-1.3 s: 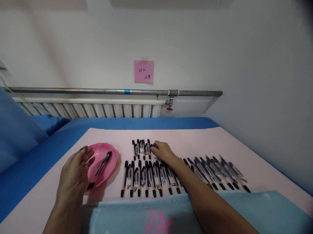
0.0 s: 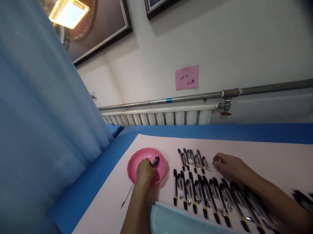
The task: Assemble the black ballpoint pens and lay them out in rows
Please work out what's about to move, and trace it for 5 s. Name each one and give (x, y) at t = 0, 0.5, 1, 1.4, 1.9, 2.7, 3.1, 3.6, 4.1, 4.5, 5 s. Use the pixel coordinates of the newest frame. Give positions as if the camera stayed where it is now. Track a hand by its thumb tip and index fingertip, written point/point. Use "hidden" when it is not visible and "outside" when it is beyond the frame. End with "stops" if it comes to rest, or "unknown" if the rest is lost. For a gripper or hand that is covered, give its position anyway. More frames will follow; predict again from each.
black ballpoint pen: (154, 163) (163, 158) (177, 173) (209, 194) (209, 194) (209, 193) (208, 192) (207, 187) (206, 192) (210, 192) (220, 165)
clear and black pen cap: hidden hidden hidden hidden hidden hidden hidden hidden (167, 170) (179, 179) (145, 165)
left hand: (153, 167)/(152, 165) (162, 156)/(162, 155) (164, 154)/(165, 153) (182, 164)/(186, 164) (188, 166)/(190, 166) (184, 164)/(186, 163) (185, 165)/(187, 164) (185, 165)/(188, 164) (172, 158)/(172, 159) (186, 167)/(187, 166) (146, 153)/(146, 154)
right hand: (214, 161)/(213, 163) (192, 164)/(187, 167) (190, 184)/(191, 190) (214, 201)/(213, 208) (210, 203)/(211, 204) (209, 191)/(206, 200) (209, 191)/(206, 201) (208, 194)/(210, 201) (208, 197)/(210, 201) (208, 194)/(210, 201) (223, 171)/(220, 173)

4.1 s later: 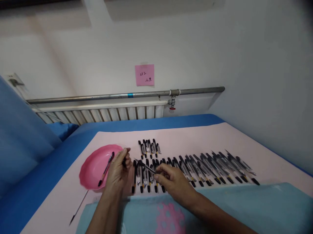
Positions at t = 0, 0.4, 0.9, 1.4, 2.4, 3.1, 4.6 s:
black ballpoint pen: (152, 170) (154, 169) (165, 146) (161, 145) (160, 141) stops
clear and black pen cap: (124, 162) (134, 166) (101, 163) hidden hidden (135, 167) (136, 166)
thin pen ink refill: hidden hidden (114, 153) (132, 158) (146, 159) (165, 147) hidden
left hand: (129, 149)/(130, 150) (141, 154)/(142, 153) (103, 150)/(103, 150) (122, 150)/(123, 151) (139, 152)/(139, 153) (142, 156)/(141, 155) (138, 154)/(140, 151)
right hand: (156, 174)/(157, 176) (156, 172)/(157, 176) (167, 151)/(166, 153) (162, 147)/(162, 147) (154, 160)/(150, 160) (167, 146)/(165, 147) (153, 151)/(150, 151)

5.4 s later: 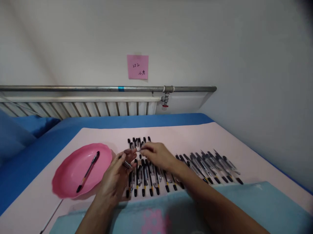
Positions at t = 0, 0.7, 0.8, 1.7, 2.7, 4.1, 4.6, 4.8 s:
black ballpoint pen: (88, 172) (88, 172) (88, 172) (99, 156) (122, 166) (119, 167) (121, 161) (121, 164)
clear and black pen cap: (127, 164) (148, 140) (154, 141) (153, 145) (151, 145) stops
clear and black pen cap: hidden hidden hidden hidden (77, 151) (96, 157) stops
left hand: (125, 153)/(129, 150) (115, 152)/(112, 145) unknown
right hand: (143, 151)/(139, 153) (147, 145)/(146, 142) (155, 141)/(154, 140) (152, 140)/(151, 142) (127, 169)/(130, 177) (126, 166)/(125, 173) (125, 166)/(128, 165) (127, 161)/(125, 167)

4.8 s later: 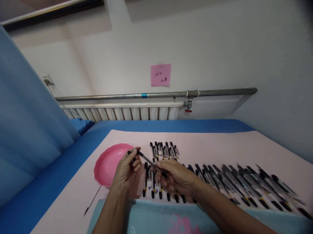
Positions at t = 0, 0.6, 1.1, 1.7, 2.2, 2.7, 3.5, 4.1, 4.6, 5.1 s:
black ballpoint pen: (152, 164) (151, 162) (152, 157) (180, 152) stops
clear and black pen cap: (131, 155) (130, 155) (122, 158) (110, 159) (128, 160) (128, 161) (130, 161) (146, 165) (147, 167) (147, 168)
thin pen ink refill: hidden hidden hidden (120, 149) (141, 156) (143, 158) (145, 159) (157, 162) (183, 150) (182, 152)
left hand: (137, 150)/(139, 148) (137, 150)/(138, 148) (125, 148)/(124, 149) (116, 149)/(113, 150) (132, 151)/(131, 152) (134, 152)/(131, 153) (135, 153)/(134, 153) (153, 157)/(151, 157) stops
right hand: (155, 162)/(153, 168) (156, 165)/(156, 168) (159, 161)/(159, 162) (173, 150)/(171, 151) (184, 151)/(183, 151) (182, 153)/(181, 154) (184, 154)/(181, 154) (163, 165)/(159, 167) (185, 150)/(183, 151) (186, 151)/(182, 152)

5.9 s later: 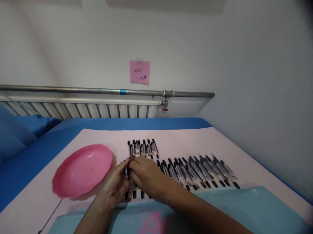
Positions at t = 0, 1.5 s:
clear and black pen cap: (127, 172) (153, 141)
left hand: (130, 160)/(134, 158) (128, 155)/(129, 151)
right hand: (132, 170)/(129, 171) (154, 145)/(154, 143)

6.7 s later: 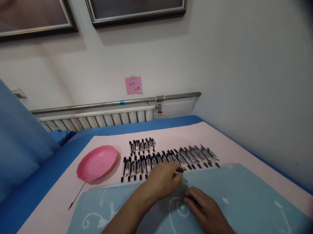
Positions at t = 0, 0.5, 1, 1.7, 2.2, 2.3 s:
left hand: (180, 175)/(183, 173) (172, 173)/(175, 175) (160, 165)/(164, 167) (120, 145)/(101, 135) (127, 147)/(114, 136) (128, 147)/(117, 136)

